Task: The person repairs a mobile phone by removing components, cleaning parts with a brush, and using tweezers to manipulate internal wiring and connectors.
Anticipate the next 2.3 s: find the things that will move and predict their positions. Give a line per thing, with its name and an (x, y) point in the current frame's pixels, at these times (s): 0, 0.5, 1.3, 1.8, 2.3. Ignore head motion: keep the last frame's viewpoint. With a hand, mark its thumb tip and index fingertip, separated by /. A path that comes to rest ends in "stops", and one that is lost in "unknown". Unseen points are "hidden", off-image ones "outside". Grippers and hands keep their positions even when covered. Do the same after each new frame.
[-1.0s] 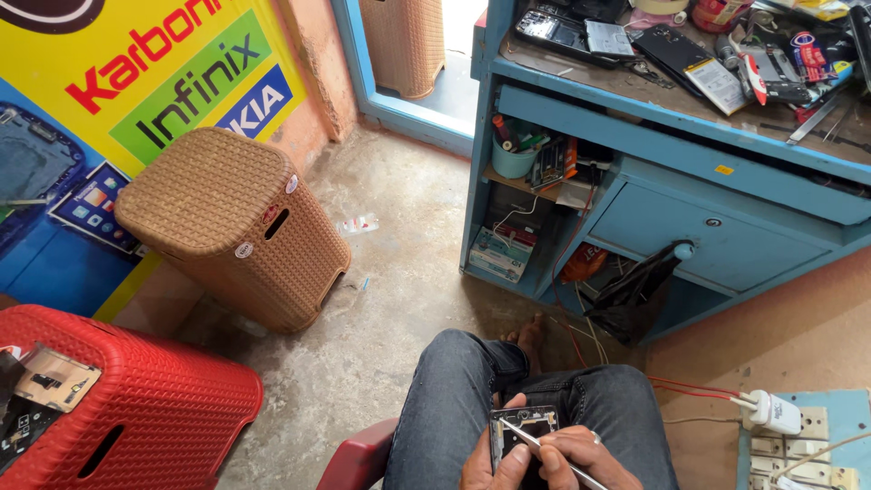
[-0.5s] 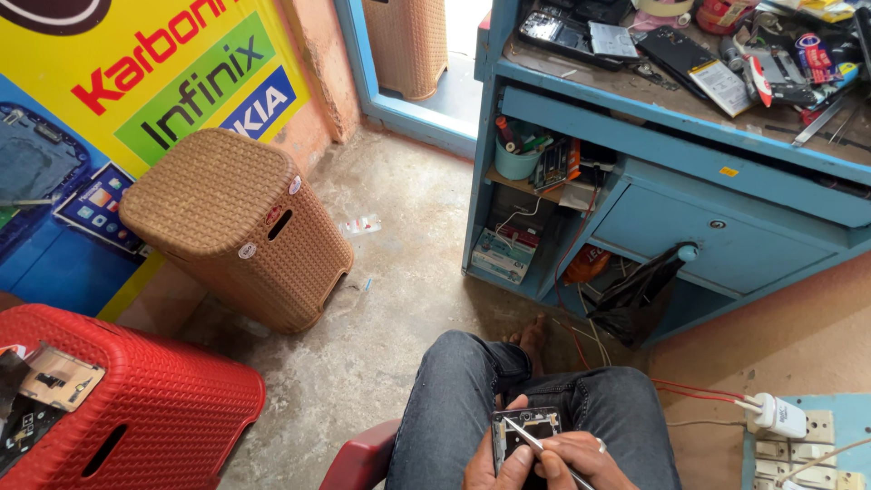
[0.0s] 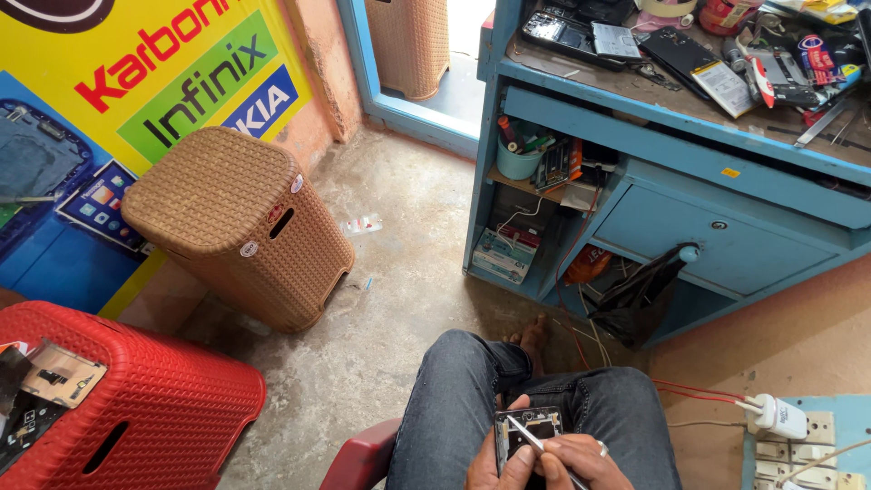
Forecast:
metal tweezers: (551, 455) (551, 454) (570, 454) (577, 448) (571, 445)
right hand: (546, 447)/(554, 442) (547, 448)/(553, 442) (556, 448)/(553, 436) (569, 441)/(564, 432) (560, 441)/(555, 430)

